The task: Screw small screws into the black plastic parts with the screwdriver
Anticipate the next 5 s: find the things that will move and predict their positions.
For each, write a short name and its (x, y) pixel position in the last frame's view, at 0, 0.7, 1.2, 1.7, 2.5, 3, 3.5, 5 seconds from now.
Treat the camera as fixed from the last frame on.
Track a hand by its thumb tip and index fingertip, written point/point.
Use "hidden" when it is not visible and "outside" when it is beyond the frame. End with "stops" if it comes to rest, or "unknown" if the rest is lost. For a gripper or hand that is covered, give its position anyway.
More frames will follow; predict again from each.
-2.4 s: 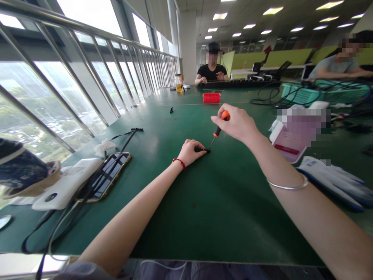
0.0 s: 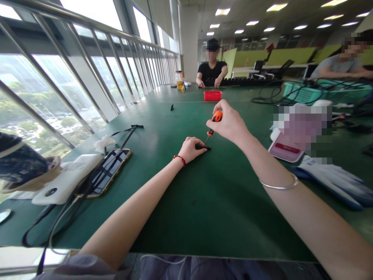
right hand: (209, 123)/(212, 114) (205, 114)/(211, 118) (204, 119)/(209, 116) (203, 115)/(210, 121) (204, 116)/(210, 120) (204, 119)/(209, 115) (202, 114)/(209, 119) (203, 116)/(209, 120)

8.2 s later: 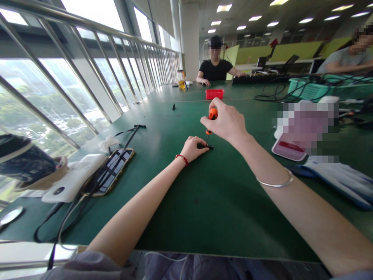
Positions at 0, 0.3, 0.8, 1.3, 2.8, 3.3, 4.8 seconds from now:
orange and black screwdriver: (210, 128) (210, 128) (210, 128) (213, 125) (221, 125) (221, 126) (216, 133)
right hand: (202, 119)/(210, 113) (204, 120)/(209, 112) (204, 121)/(209, 115) (211, 113)/(217, 119) (219, 117)/(223, 112) (221, 110)/(223, 119) (222, 136)/(216, 135)

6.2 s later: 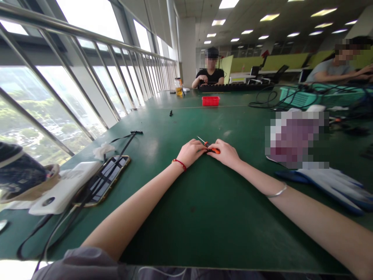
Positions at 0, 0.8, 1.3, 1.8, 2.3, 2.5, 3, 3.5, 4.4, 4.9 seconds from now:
orange and black screwdriver: (209, 146) (211, 145) (211, 145) (221, 139) (219, 141) (218, 141) (218, 142) (218, 142) (220, 131) (217, 129)
small black plastic part: (206, 150) (207, 149) (206, 150) (203, 152) (171, 141) (147, 142) (146, 145) (145, 144) (168, 145) (203, 149)
left hand: (206, 151)/(207, 151) (205, 150)/(206, 149) (205, 151)/(206, 150) (207, 155)/(207, 154) (175, 144)/(174, 144) (151, 144)/(148, 143) (146, 143)/(144, 141) (148, 144)/(146, 143) (170, 147)/(170, 146) (204, 152)/(206, 151)
right hand: (208, 153)/(208, 151) (209, 152)/(209, 148) (210, 150)/(209, 149) (219, 142)/(218, 142) (218, 145)/(216, 144) (218, 146)/(215, 145) (218, 147)/(215, 146) (217, 147)/(215, 146) (221, 128)/(221, 127) (217, 116)/(221, 121)

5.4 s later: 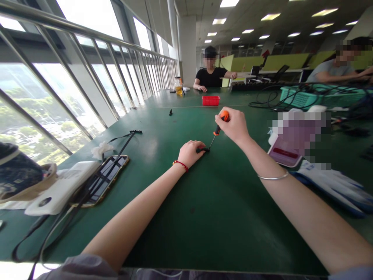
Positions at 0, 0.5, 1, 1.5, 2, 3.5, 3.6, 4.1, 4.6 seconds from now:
orange and black screwdriver: (218, 130) (218, 129) (218, 130) (217, 130) (218, 129) (219, 131) (219, 130) (215, 126) (214, 122)
right hand: (217, 117)/(222, 122) (217, 117)/(221, 122) (217, 118)/(222, 122) (216, 118)/(221, 123) (217, 119)/(220, 121) (216, 114)/(220, 126) (216, 115)/(219, 123) (216, 119)/(217, 115) (212, 112)/(217, 121)

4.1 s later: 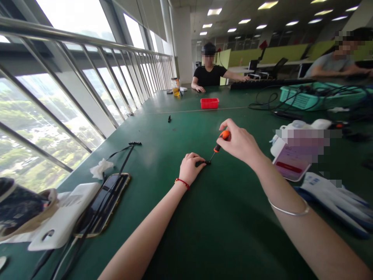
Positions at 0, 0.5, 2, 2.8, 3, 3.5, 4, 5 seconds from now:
right hand: (220, 139)/(220, 133) (216, 131)/(221, 139) (215, 134)/(218, 141) (218, 130)/(221, 141) (220, 135)/(219, 134) (216, 132)/(221, 142) (217, 135)/(217, 135) (218, 135)/(218, 133)

